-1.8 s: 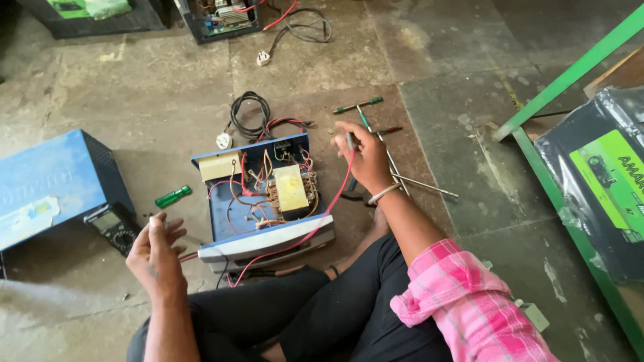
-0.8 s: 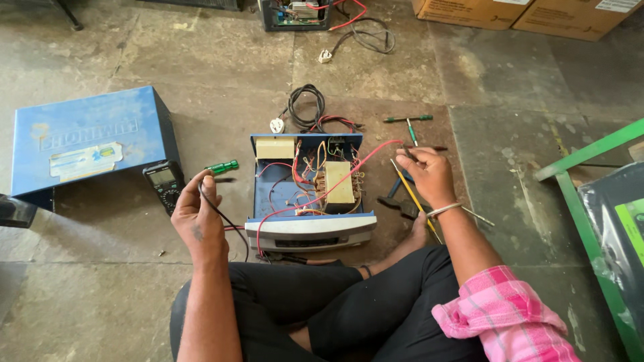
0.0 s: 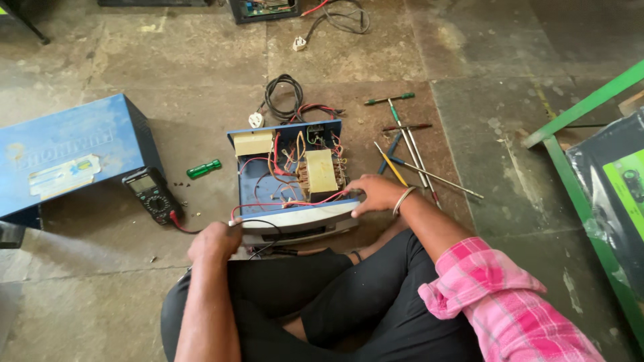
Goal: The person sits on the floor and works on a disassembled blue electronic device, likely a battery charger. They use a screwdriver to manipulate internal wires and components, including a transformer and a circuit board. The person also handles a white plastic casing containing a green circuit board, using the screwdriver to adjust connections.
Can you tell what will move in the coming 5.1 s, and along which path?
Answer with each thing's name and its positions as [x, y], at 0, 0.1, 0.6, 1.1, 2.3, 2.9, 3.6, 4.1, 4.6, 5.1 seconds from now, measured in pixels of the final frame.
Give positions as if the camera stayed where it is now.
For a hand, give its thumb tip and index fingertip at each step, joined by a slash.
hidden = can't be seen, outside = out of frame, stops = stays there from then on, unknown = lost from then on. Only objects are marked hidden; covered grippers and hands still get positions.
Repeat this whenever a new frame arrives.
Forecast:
open blue charger chassis with transformer: [292, 181] [293, 182] [293, 176] [282, 151] [309, 142] [320, 133] [324, 148] [312, 145] [309, 148] [293, 149]
red multimeter probe with lead: [350, 192] hidden hidden hidden [146, 276] [170, 273] [170, 273] [170, 273] [170, 273] hidden
black multimeter probe with lead: [231, 224] [237, 224] [229, 208] [217, 180] [135, 283] hidden hidden hidden hidden hidden
left hand: [240, 220]/[231, 247] [251, 221]/[243, 247] [231, 202]/[239, 228] [221, 164]/[221, 159] [146, 270]/[152, 276] [176, 306]/[133, 297] [154, 212]/[146, 206] [307, 202]/[275, 182] [290, 193]/[259, 168] [255, 195]/[237, 180]
right hand: [354, 216]/[345, 191] [354, 222]/[349, 199] [344, 223]/[350, 206] [297, 208]/[313, 195] [344, 155]/[349, 136] [372, 126]/[377, 118] [365, 146]/[371, 143] [355, 143]/[359, 137] [353, 163]/[359, 160] [342, 183]/[357, 188]

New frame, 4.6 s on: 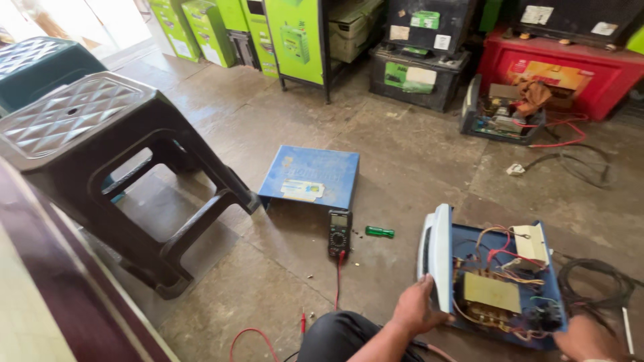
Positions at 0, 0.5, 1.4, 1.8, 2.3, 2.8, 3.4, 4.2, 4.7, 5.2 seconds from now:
open blue charger chassis with transformer: [491, 277] [472, 274] [464, 273] [457, 266] [456, 264] [472, 266] [469, 269] [459, 271] [448, 275] [444, 276]
left hand: [451, 318]/[427, 273] [414, 303]/[402, 279] [405, 320]/[383, 296] [410, 318]/[381, 290] [401, 311]/[380, 285] [389, 303]/[386, 292] [389, 318]/[390, 297] [391, 312]/[390, 292] [392, 320]/[386, 292] [399, 320]/[378, 297]
right hand: [551, 326]/[563, 326] [530, 349]/outside [540, 311]/[549, 318] [507, 337]/[521, 337] [513, 331]/[509, 337] [500, 337]/[506, 342] [513, 338]/[522, 347] [516, 349]/[523, 350] [516, 344]/[536, 348] outside

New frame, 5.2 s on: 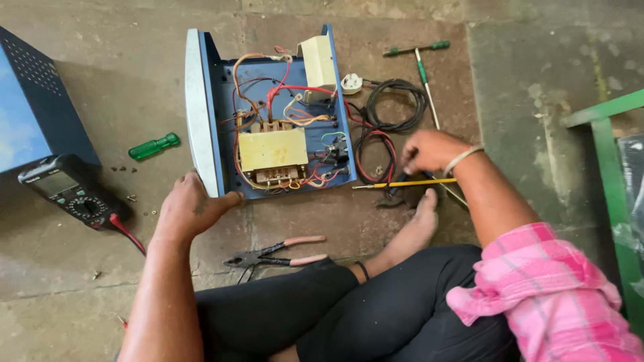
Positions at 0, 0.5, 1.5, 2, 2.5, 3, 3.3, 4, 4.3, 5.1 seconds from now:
long yellow screwdriver shaft: [413, 183] [432, 188] [442, 174] [356, 166] [383, 199] [385, 197] [388, 204] [366, 203] [324, 201] [287, 195]
green screwdriver handle: [154, 147] [154, 147] [157, 144] [143, 131] [254, 204] [275, 209] [302, 234] [403, 124] [410, 209] [361, 204]
left hand: [241, 200]/[207, 185] [227, 192]/[193, 141] [150, 162]/[140, 138] [149, 140]/[136, 134] [253, 214]/[253, 195] [270, 220]/[276, 202] [306, 239]/[309, 218] [299, 212]/[315, 243] [234, 189]/[266, 178] [247, 187]/[253, 182]
right hand: [408, 174]/[407, 165] [486, 187]/[483, 180] [446, 169]/[438, 169] [350, 176]/[344, 159] [365, 212]/[354, 190] [356, 211]/[349, 196] [360, 220]/[362, 215] [379, 196]/[372, 182] [378, 242]/[342, 208] [363, 207]/[358, 211]

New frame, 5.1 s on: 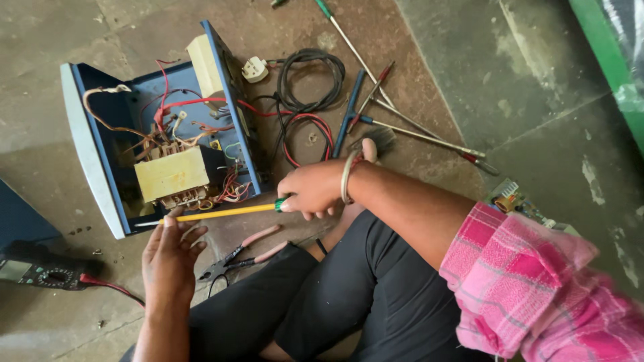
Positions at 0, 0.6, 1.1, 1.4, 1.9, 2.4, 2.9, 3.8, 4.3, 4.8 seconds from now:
green screwdriver handle: [286, 203] [278, 203] [280, 198] [279, 196] [278, 192] [275, 193] [278, 192] [278, 194] [272, 194] [271, 194]
left hand: [167, 220]/[181, 209] [161, 217]/[171, 207] [159, 217]/[169, 209] [160, 218]/[174, 216] [162, 215]/[173, 219] [161, 215]/[170, 221] [163, 214]/[175, 218] [164, 215]/[172, 219] stops
right hand: [285, 208]/[290, 209] [276, 209]/[282, 205] [280, 210]/[282, 197] [279, 210]/[278, 192] [274, 201]/[280, 198] [272, 202]/[279, 200] [276, 202]/[283, 201] [277, 206]/[279, 197] [261, 190]/[276, 198] [262, 191]/[276, 198]

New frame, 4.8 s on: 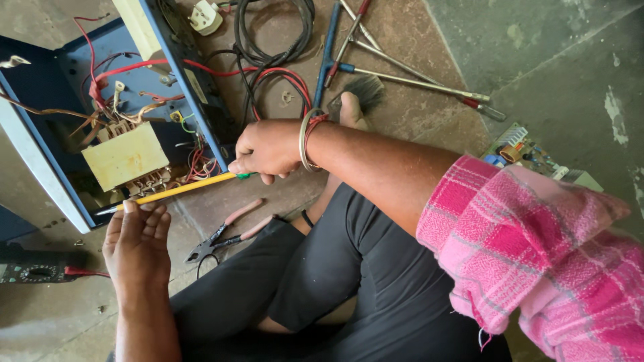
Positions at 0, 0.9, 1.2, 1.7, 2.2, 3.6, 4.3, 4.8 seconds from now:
long yellow screwdriver shaft: [173, 192] [173, 192] [169, 189] [162, 185] [169, 185] [175, 183] [184, 186] [181, 189]
green screwdriver handle: [245, 173] [246, 173] [242, 166] [242, 155] [243, 163] hidden [250, 169] [280, 172]
left hand: [125, 205]/[137, 209] [127, 204]/[137, 209] [109, 226]/[106, 232] [119, 240]/[83, 210] [111, 233]/[110, 226] [119, 195]/[136, 176] [127, 191]/[144, 178] [155, 211]/[161, 201]
right hand: [232, 171]/[251, 176] [236, 171]/[251, 175] [228, 163]/[242, 167] [225, 170]/[259, 153] [232, 174]/[258, 171] [239, 169]/[262, 160] [239, 189]/[245, 157] [262, 194]/[283, 172]

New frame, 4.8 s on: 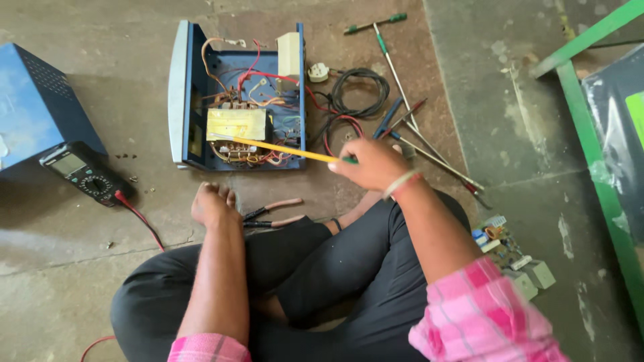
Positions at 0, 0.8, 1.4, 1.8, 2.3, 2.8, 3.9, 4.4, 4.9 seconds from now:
long yellow screwdriver shaft: [280, 149] [269, 172] stops
green screwdriver handle: [349, 160] [320, 172] hidden hidden hidden hidden hidden [313, 180] [314, 178]
left hand: [209, 182]/[212, 179] [225, 175]/[229, 171] [236, 176]/[228, 172] [235, 176]/[229, 171] [234, 175]/[232, 171] [236, 174]/[235, 171] [236, 173]/[236, 171] [241, 175]/[244, 175] [248, 173]/[246, 173]
right hand: [333, 169]/[348, 164] [312, 178]/[323, 174] [301, 181]/[312, 183] [300, 183]/[309, 182] [301, 183]/[309, 183] [301, 183]/[309, 183] [302, 182]/[311, 182] [305, 189]/[311, 179] [306, 181]/[314, 180]

